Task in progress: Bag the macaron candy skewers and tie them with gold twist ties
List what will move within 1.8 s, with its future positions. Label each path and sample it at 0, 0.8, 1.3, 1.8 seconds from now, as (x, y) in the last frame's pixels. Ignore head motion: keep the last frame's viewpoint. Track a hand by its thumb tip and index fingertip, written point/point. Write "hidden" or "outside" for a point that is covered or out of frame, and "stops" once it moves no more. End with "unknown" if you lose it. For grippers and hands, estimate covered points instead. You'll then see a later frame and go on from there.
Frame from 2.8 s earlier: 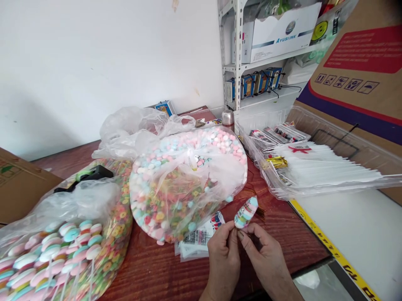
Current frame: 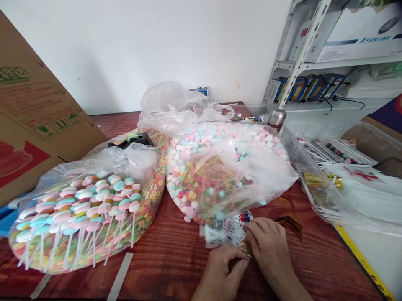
clear printed candy bag: (231, 231) (265, 240) (254, 238) (252, 235)
left hand: (248, 262)/(253, 265) (264, 235)/(259, 230) (241, 224)/(240, 234) (239, 225)/(238, 234)
right hand: (250, 229)/(244, 228) (274, 240)/(280, 256) (298, 269)/(289, 252) (278, 254)/(279, 238)

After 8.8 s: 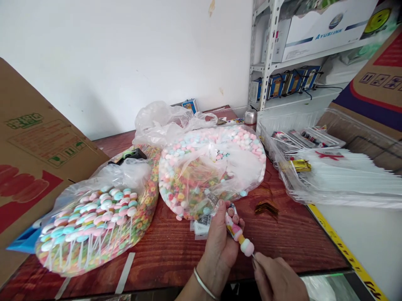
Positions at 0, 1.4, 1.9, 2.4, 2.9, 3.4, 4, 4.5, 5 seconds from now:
clear printed candy bag: (226, 218) (220, 216) (220, 218) (227, 221) (230, 211) (223, 221) (221, 221) (224, 214) (219, 216)
macaron candy skewer: (236, 232) (231, 227) (225, 225) (229, 223) (232, 214) (227, 226) (224, 226) (226, 217) (223, 221)
left hand: (223, 201)/(229, 203) (217, 201)/(224, 205) (212, 199)/(220, 199) (222, 204)/(228, 204) (227, 209)/(231, 205) (212, 199)/(216, 201) (212, 201)/(216, 206) (226, 213)/(236, 215) (212, 200)/(215, 201)
right hand: (256, 263)/(251, 258) (253, 262)/(246, 256) (250, 255)/(243, 248) (247, 250)/(242, 254) (255, 235)/(250, 248) (254, 245)/(247, 259) (249, 252)/(248, 267) (244, 239)/(240, 245) (248, 244)/(244, 260)

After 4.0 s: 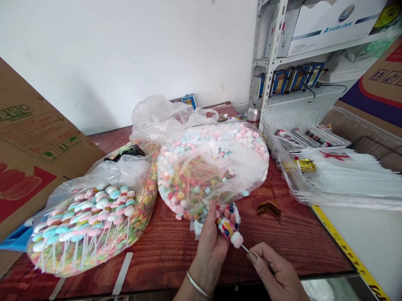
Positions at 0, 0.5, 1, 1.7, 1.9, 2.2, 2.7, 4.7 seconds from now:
clear printed candy bag: (223, 222) (227, 215) (221, 217) (224, 218) (225, 216) (230, 206) (236, 198) (227, 221)
macaron candy skewer: (226, 227) (229, 218) (226, 223) (226, 220) (227, 218) (231, 208) (237, 200) (227, 221)
left hand: (213, 201)/(218, 206) (229, 214)/(239, 216) (214, 200)/(217, 201) (217, 201)/(222, 200) (223, 205)/(230, 204) (244, 217)/(239, 210) (241, 221)/(242, 220) (243, 243)/(242, 231)
right hand: (253, 256)/(251, 270) (248, 242)/(243, 247) (252, 248)/(247, 263) (252, 245)/(250, 258) (247, 238)/(241, 249) (252, 233)/(245, 235) (256, 236)/(249, 236) unknown

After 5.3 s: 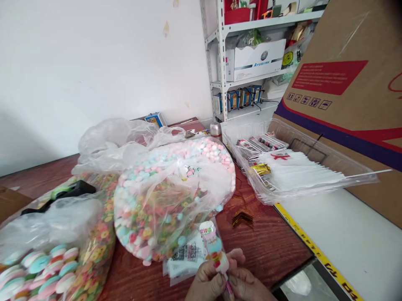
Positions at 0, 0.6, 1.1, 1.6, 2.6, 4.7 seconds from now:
clear printed candy bag: (214, 247) (213, 236) (212, 229) (228, 224) (220, 216) hidden
macaron candy skewer: (215, 249) (213, 238) (211, 230) (227, 225) (220, 217) hidden
gold twist tie: hidden (238, 215) (237, 216) (232, 222) (220, 237) hidden
clear printed candy bag: (187, 253) (187, 253) (187, 253) (187, 253) (187, 253) (190, 262)
right hand: (227, 275)/(221, 291) (246, 205)/(243, 208) (243, 209)/(245, 216) (224, 247)/(219, 240) (224, 243)/(220, 247) (210, 252)/(206, 254)

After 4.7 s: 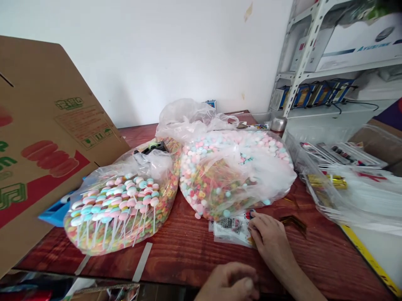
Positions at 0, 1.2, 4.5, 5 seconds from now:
clear printed candy bag: (235, 227) (249, 231) (245, 207) (252, 210)
left hand: (253, 280)/(258, 277) (236, 220)/(237, 231) (237, 197)/(240, 196) (247, 199)/(250, 207)
right hand: (254, 228)/(249, 228) (265, 233)/(263, 250) unknown

